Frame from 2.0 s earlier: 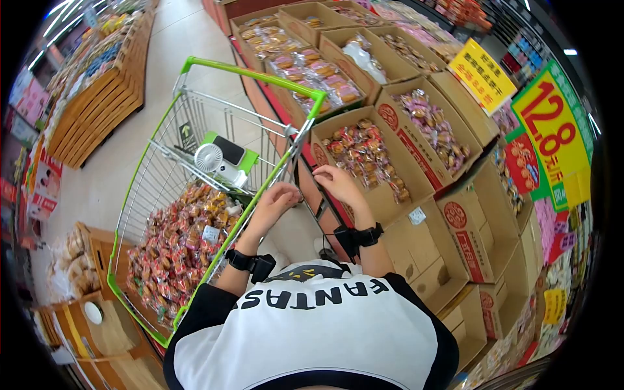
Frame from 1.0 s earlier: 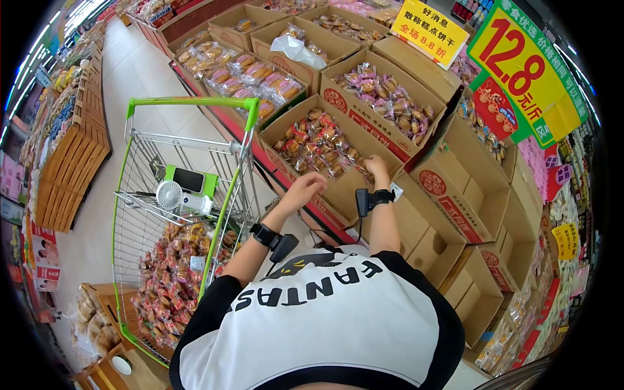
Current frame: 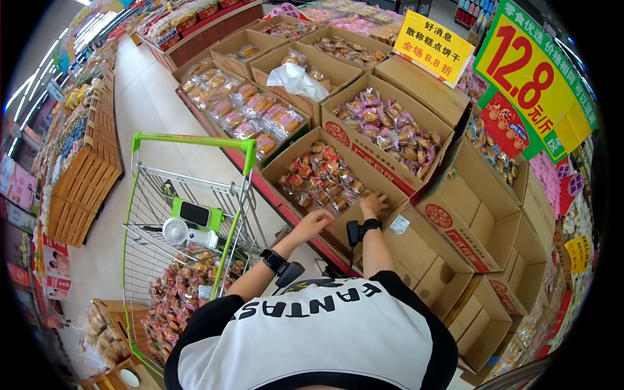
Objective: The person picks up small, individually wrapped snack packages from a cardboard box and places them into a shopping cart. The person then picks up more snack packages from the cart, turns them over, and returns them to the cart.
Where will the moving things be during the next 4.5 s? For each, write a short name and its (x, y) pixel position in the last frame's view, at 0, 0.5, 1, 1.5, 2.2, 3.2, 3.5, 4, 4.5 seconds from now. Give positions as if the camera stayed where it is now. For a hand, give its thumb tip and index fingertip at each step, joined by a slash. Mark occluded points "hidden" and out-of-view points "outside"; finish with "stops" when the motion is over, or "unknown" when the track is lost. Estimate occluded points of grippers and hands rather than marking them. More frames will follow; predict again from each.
red-and-clear wrapped snack packages: hidden hidden hidden (348, 199) (315, 198) (310, 200) (308, 197) stops
left hand: (329, 217)/(333, 218) (329, 216)/(333, 217) (328, 218)/(332, 219) (325, 219)/(329, 219) (303, 200)/(304, 193) (297, 205)/(292, 195) (295, 207)/(290, 198) stops
right hand: (366, 195)/(375, 192) (359, 201)/(377, 195) (359, 202)/(376, 198) (358, 196)/(362, 198) (317, 204)/(321, 193) (323, 182)/(324, 175) (323, 186)/(325, 173) (320, 191)/(320, 180) (319, 187)/(315, 180)

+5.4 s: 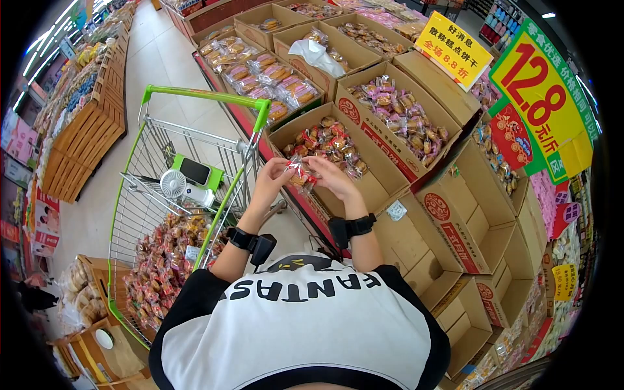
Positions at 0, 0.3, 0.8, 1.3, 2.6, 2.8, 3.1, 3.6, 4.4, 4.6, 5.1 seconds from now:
red-and-clear wrapped snack packages: (301, 175) (296, 175) (292, 175) (273, 178) (163, 292) (166, 296) (134, 307) hidden hidden hidden hidden
left hand: (293, 168)/(291, 161) (292, 169)/(289, 163) (292, 172)/(283, 171) (271, 184)/(261, 167) (155, 299)/(159, 296) (160, 306)/(164, 302) (133, 320)/(136, 312) (159, 302)/(160, 297) (170, 269)/(167, 267) (173, 252)/(170, 250) (207, 218)/(205, 214)
right hand: (312, 158)/(304, 159) (302, 173)/(302, 162) (297, 176)/(297, 161) (277, 188)/(276, 162) (165, 286)/(156, 273) (165, 293)/(158, 279) (135, 300)/(124, 287) (153, 299)/(149, 296) (168, 264)/(166, 263) (178, 249)/(175, 247) (221, 208)/(220, 204)

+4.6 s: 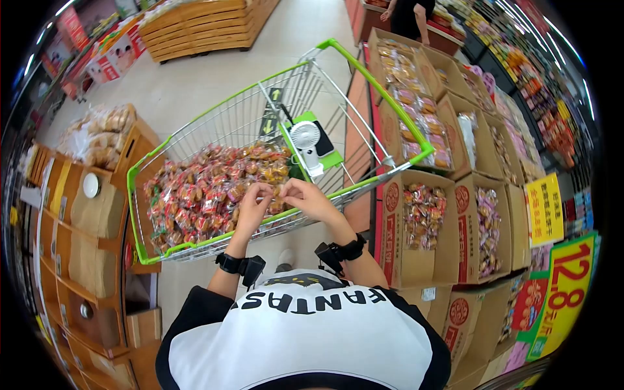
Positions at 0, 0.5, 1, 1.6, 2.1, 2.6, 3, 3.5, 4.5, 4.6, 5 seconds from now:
left hand: (271, 193)/(270, 189) (338, 197)/(340, 193) (389, 213)/(391, 211) (406, 224)/(408, 223) (412, 235)/(415, 234) (420, 228)/(420, 229) (414, 228)/(413, 225) (399, 227)/(400, 224) (401, 227)/(400, 227) (400, 227)/(399, 225) (402, 225)/(411, 221)
right hand: (287, 197)/(285, 193) (361, 201)/(363, 197) (428, 213)/(429, 211) (440, 226)/(438, 225) (422, 233)/(420, 232) (414, 233)/(412, 234) (416, 235)/(413, 234) (412, 234)/(409, 233) (424, 235)/(428, 235) (419, 235)/(427, 234) (418, 232)/(428, 234)

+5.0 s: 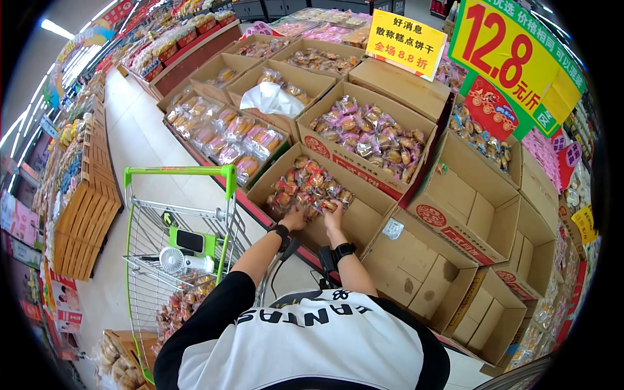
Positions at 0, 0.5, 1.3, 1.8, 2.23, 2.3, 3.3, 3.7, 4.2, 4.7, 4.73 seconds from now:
red-and-clear wrapped snack packages: (316, 208) (316, 206) (278, 187) (253, 212) (228, 238) (224, 243) (178, 335) (187, 362) (164, 376) hidden hidden
left hand: (304, 220)/(308, 207) (302, 222)/(305, 215) (257, 200)/(252, 185) (236, 222)/(227, 203) (218, 242)/(208, 220) (213, 246)/(202, 224) (177, 341)/(171, 338) (185, 364)/(182, 363) (170, 379)/(171, 378) (179, 378)/(177, 375) (179, 376)/(177, 373)
right hand: (322, 208)/(331, 198) (323, 199)/(332, 195) (294, 182)/(293, 171) (270, 198)/(277, 201) (238, 238)/(232, 227) (232, 244)/(227, 232) (177, 331)/(180, 322) (180, 356)/(183, 350) (160, 373)/(160, 367) (174, 358)/(175, 359) (174, 357)/(175, 358)

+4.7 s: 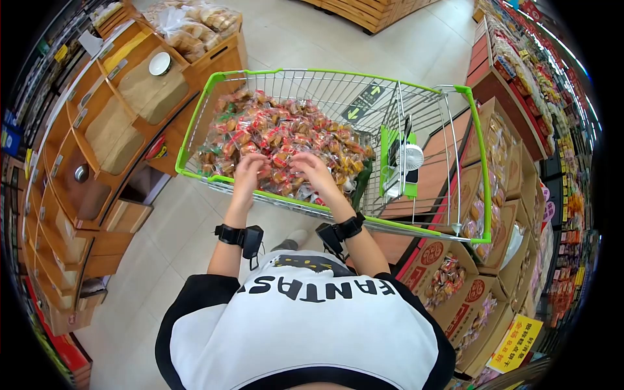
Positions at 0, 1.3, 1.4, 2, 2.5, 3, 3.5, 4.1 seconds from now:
left hand: (259, 157)/(263, 154) (415, 229)/(418, 229) (422, 239)/(424, 239) (446, 288)/(446, 290) (438, 299)/(438, 298) (429, 290)/(429, 289) (415, 288)/(413, 286) (418, 292)/(417, 290)
right hand: (297, 159)/(292, 157) (424, 231)/(422, 228) (432, 240)/(429, 238) (467, 300)/(465, 296) (446, 319)/(444, 317) (433, 306)/(430, 304) (429, 303)/(429, 303) (426, 300)/(426, 299)

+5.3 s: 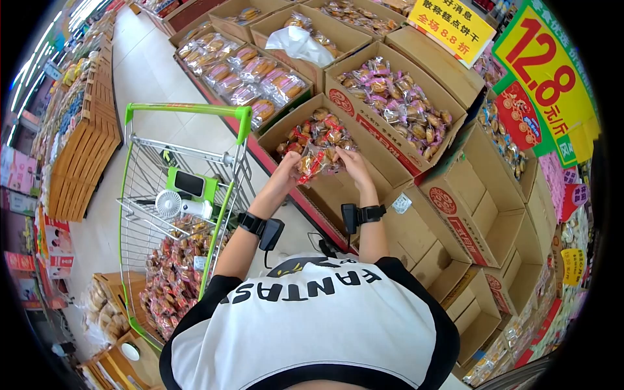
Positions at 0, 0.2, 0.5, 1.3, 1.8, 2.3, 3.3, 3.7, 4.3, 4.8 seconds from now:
red-and-clear wrapped snack packages: (318, 162) (300, 163) (284, 175) (219, 216) (188, 246) (166, 277) (183, 319) (133, 336) hidden hidden
left hand: (296, 152)/(301, 158) (273, 165)/(275, 169) (244, 182)/(248, 186) (192, 230)/(196, 227) (172, 259)/(172, 259) (159, 288)/(159, 287) (182, 325)/(185, 326) (142, 347)/(141, 342) (178, 327)/(179, 322) (179, 298)/(179, 292)
right hand: (338, 146)/(337, 159) (326, 147)/(327, 152) (314, 153)/(298, 146) (241, 199)/(222, 192) (200, 233)/(192, 224) (172, 273)/(168, 260) (178, 317)/(179, 308) (133, 325)/(128, 313) (151, 295)/(148, 291) (171, 287)/(168, 285)

